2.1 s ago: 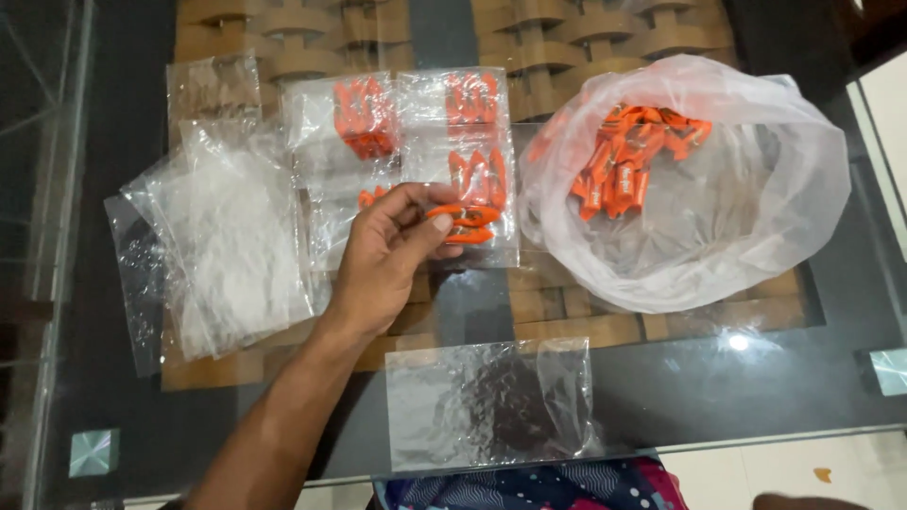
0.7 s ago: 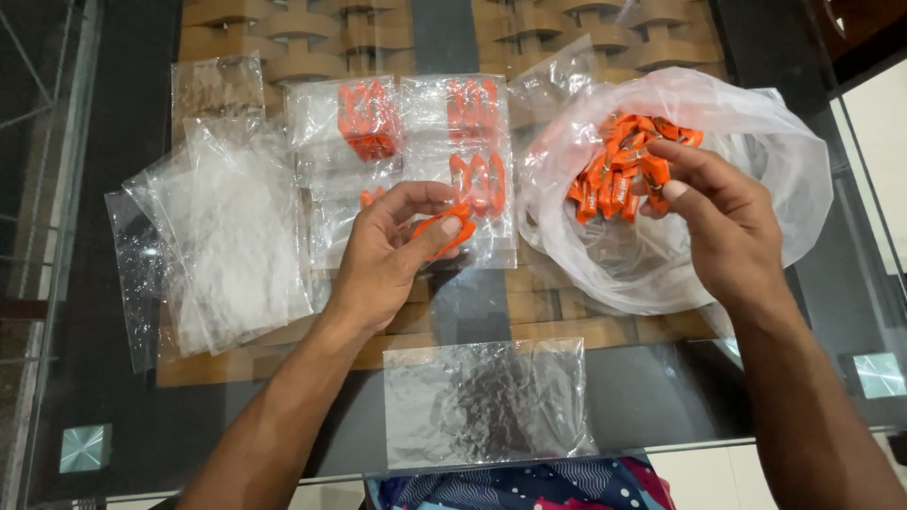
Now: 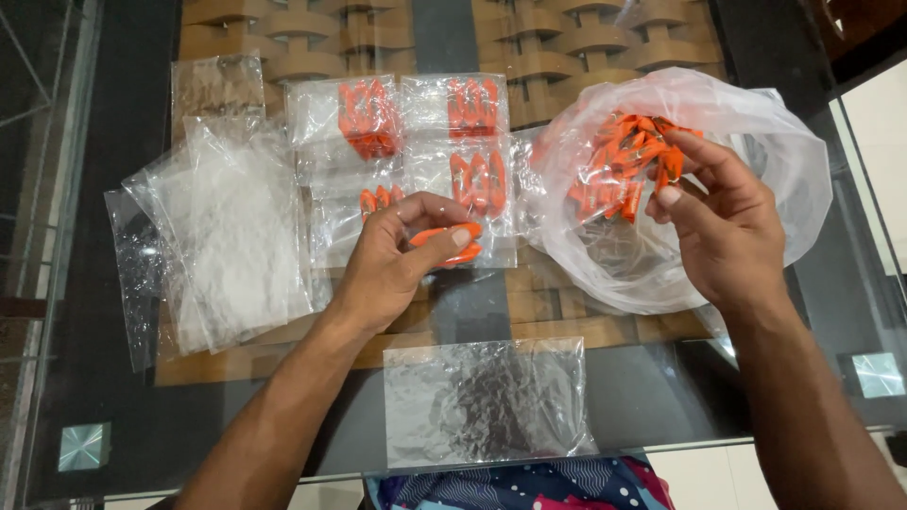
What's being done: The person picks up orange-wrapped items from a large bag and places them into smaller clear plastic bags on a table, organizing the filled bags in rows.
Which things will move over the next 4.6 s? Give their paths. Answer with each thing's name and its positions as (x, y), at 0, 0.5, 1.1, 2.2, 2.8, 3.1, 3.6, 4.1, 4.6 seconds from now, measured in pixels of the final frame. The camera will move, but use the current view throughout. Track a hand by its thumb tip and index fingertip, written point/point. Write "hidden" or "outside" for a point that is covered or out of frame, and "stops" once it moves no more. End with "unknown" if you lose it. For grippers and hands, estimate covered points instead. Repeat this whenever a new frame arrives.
pair of orange-wrapped candies: (451, 244) (461, 246) (455, 243) (457, 252) (467, 267) (468, 274) (477, 261) (480, 252) (512, 268)
single orange-wrapped candy: (667, 171) (630, 189) (590, 226) (500, 235) (490, 250) (478, 257) (478, 234) (477, 226) (515, 259)
small clear plastic bag: (580, 171) (584, 180) (616, 183) (536, 247) (539, 258) (559, 265) (642, 203) (649, 159) (545, 241)
left hand: (465, 233)/(467, 225) (471, 241)/(470, 219) (469, 235)/(467, 217) (496, 253)/(491, 217) (500, 254)/(507, 233) (503, 260)/(512, 244) (490, 246)/(491, 216) (479, 241)/(478, 215) (517, 276)/(511, 246)
right hand: (662, 196)/(669, 138) (642, 205)/(653, 176) (636, 219)/(620, 211) (574, 340)/(532, 238) (567, 342)/(523, 254) (569, 350)/(518, 265) (607, 243)/(597, 227) (710, 221)/(715, 181) (564, 279)/(559, 255)

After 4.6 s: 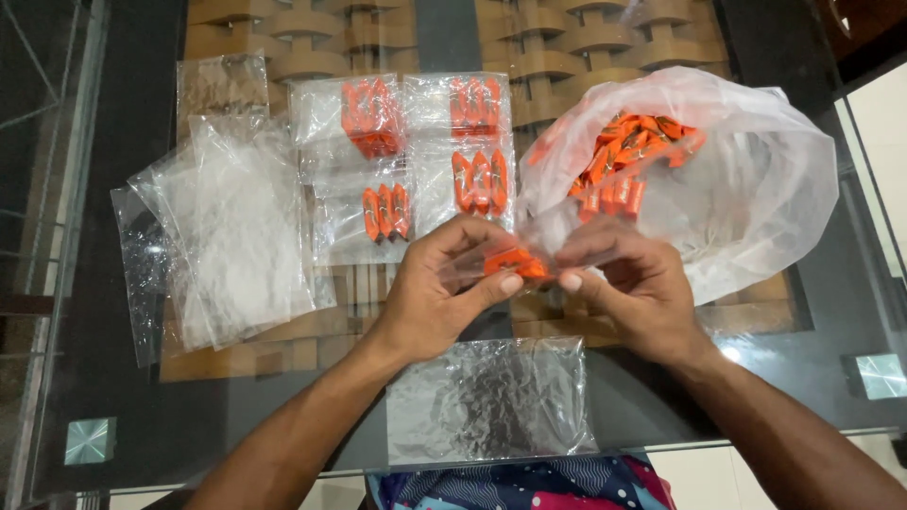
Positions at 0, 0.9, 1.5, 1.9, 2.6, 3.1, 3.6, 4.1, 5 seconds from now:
pair of orange-wrapped candies: (513, 268) (545, 273) (549, 259) (550, 292) (543, 241) (533, 251) stops
single orange-wrapped candy: (516, 258) (572, 269) (578, 258) (580, 296) (574, 240) (564, 248) stops
small clear plastic bag: (546, 241) (537, 229) (536, 200) (556, 280) (524, 266) (518, 277) (512, 267) (510, 273) (514, 278)
left hand: (518, 275)/(512, 245) (506, 259)/(495, 241) (507, 261)/(501, 241) (510, 281)/(498, 279) (505, 265)/(498, 255) (521, 284)/(516, 233) (520, 272)/(512, 228) (513, 273)/(509, 240) (515, 279)/(511, 244)
right hand: (565, 279)/(560, 255) (586, 253)/(602, 230) (606, 243)/(611, 228) (572, 330)/(602, 192) (570, 263)/(567, 232) (564, 266)/(553, 243) (558, 287)/(577, 198) (560, 278)/(544, 255) (561, 289)/(546, 262)

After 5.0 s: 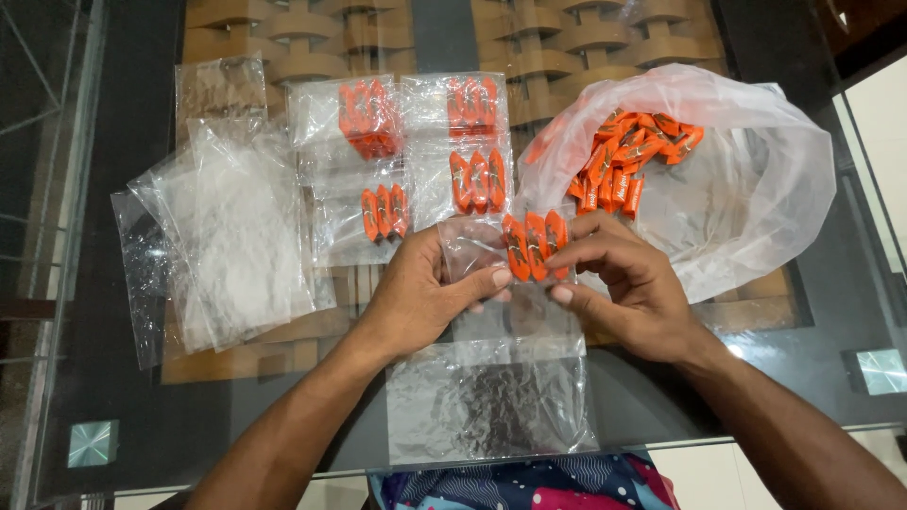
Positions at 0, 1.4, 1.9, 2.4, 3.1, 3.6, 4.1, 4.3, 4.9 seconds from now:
pair of orange-wrapped candies: (526, 248) (556, 259) (539, 267) (529, 290) (540, 293) (551, 295) (541, 281) (532, 284) (543, 267)
single orange-wrapped candy: (557, 242) (584, 256) (571, 260) (555, 280) (563, 288) (577, 290) (568, 276) (558, 276) (572, 258)
small clear plastic bag: (512, 276) (533, 238) (528, 250) (521, 242) (538, 226) (545, 274) (545, 326) (540, 325) (517, 283)
left hand: (512, 277)/(508, 243) (495, 273)/(456, 235) (515, 280)/(513, 253) (520, 283)/(518, 264) (514, 275)/(518, 262) (503, 268)/(521, 259) (479, 260)/(517, 277) (457, 267)/(513, 276) (515, 290)/(504, 221)
right hand: (558, 288)/(543, 260) (591, 258)/(599, 230) (569, 273)/(571, 252) (562, 277)/(554, 256) (570, 269)/(570, 248) (584, 257)/(587, 247) (614, 251)/(586, 225) (579, 279)/(549, 215) (564, 273)/(557, 221)

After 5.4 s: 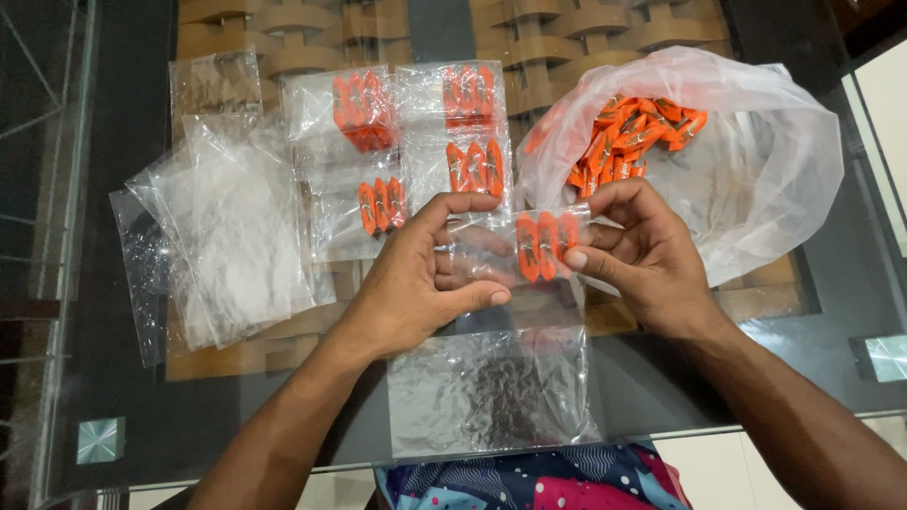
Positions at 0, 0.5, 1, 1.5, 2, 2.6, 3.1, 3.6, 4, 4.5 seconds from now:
pair of orange-wrapped candies: (536, 246) (531, 237) (542, 232) (583, 219) (525, 247) (530, 243) (467, 147) (461, 83) stops
single orange-wrapped candy: (568, 238) (562, 232) (575, 229) (620, 222) (555, 245) (560, 239) (497, 144) (486, 84) stops
small clear plastic bag: (516, 265) (514, 251) (525, 236) (570, 218) (513, 248) (514, 242) (450, 146) (445, 86) (444, 89) (447, 93)
left hand: (510, 295)/(499, 214) (505, 281)/(488, 189) (501, 276)/(498, 204) (517, 291)/(526, 293) (519, 268)/(518, 242) (492, 236)/(502, 222) (415, 124)/(414, 158) (411, 59)/(405, 75) (410, 68)/(391, 56) (439, 124)/(443, 87)
right hand: (571, 259)/(585, 209) (556, 300)/(561, 229) (573, 264)/(577, 226) (601, 248)/(627, 224) (548, 287)/(587, 190) (553, 251)/(555, 207) (532, 121)/(522, 95) (511, 69)/(510, 43) (511, 78)/(509, 43) (521, 125)/(519, 92)

